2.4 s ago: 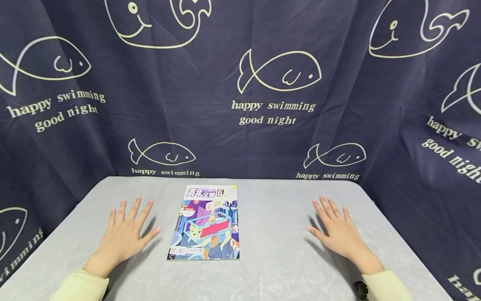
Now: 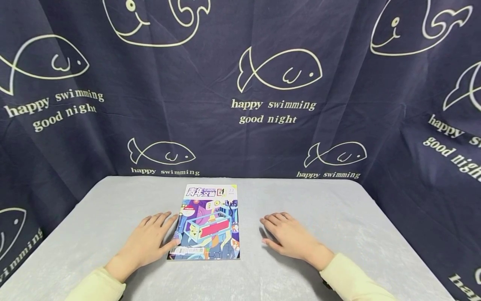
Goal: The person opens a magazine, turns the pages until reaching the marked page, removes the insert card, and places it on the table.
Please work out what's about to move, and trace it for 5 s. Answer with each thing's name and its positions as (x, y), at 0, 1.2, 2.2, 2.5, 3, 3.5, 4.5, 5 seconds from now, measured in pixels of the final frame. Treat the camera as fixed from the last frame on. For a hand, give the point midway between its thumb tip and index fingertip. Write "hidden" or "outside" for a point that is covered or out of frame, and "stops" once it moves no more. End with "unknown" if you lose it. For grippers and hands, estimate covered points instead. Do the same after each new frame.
left hand: (182, 228) (196, 239) (199, 249) stops
right hand: (266, 231) (244, 245) (239, 251) (239, 251) (239, 252) (239, 251) (241, 249) (240, 244)

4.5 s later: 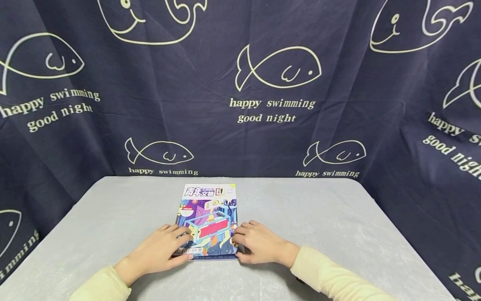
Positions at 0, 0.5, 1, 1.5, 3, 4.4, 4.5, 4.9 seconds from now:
left hand: (196, 250) (197, 251) (198, 251) (198, 251) (192, 237) (181, 226) stops
right hand: (240, 249) (239, 245) (237, 240) (236, 236) (238, 233) (235, 247) stops

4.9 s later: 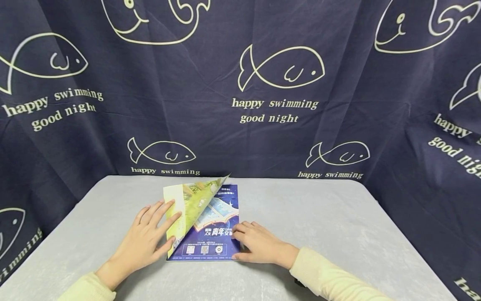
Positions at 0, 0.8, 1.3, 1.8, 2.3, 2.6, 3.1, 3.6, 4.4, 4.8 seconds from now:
colorful magazine: (204, 222) (201, 221) (199, 220) (196, 220) (190, 220) (187, 220) (182, 220) stops
left hand: (180, 226) (179, 228) (179, 232) (176, 229) (176, 233) (175, 236) (174, 240) (174, 241) (179, 243) (179, 244)

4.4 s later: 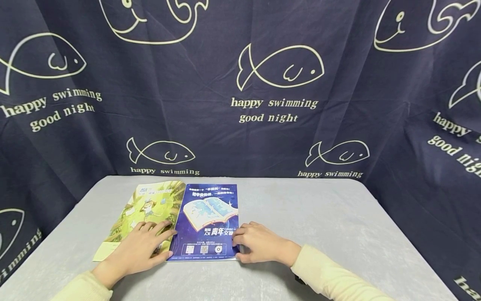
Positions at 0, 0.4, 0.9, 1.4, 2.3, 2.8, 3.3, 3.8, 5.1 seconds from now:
left hand: (178, 243) (179, 244) (180, 245) (183, 247) (186, 249) (185, 248) (185, 247) (184, 242) (178, 231)
right hand: (239, 253) (240, 251) (240, 248) (239, 245) (236, 236) (236, 234) (238, 229) (240, 228) (238, 250)

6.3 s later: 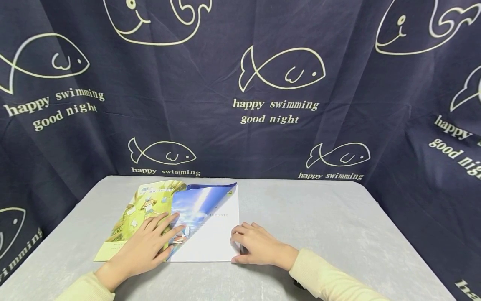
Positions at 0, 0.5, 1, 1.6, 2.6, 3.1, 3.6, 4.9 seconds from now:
left hand: (183, 237) (184, 239) (185, 237) (183, 239) (178, 243) (178, 244) (179, 245) (184, 250)
right hand: (237, 255) (237, 256) (236, 256) (237, 255) (238, 255) (241, 251) (240, 248) (237, 239)

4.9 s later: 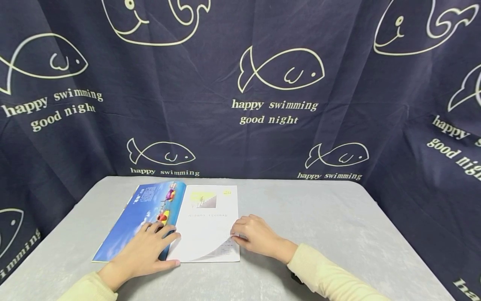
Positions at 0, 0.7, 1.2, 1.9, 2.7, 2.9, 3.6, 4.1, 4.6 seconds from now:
left hand: (183, 251) (184, 251) (184, 249) (181, 247) (179, 239) (177, 237) (175, 231) (179, 234) (182, 237)
right hand: (236, 239) (235, 235) (237, 234) (239, 228) (237, 244) (237, 246) (235, 253) stops

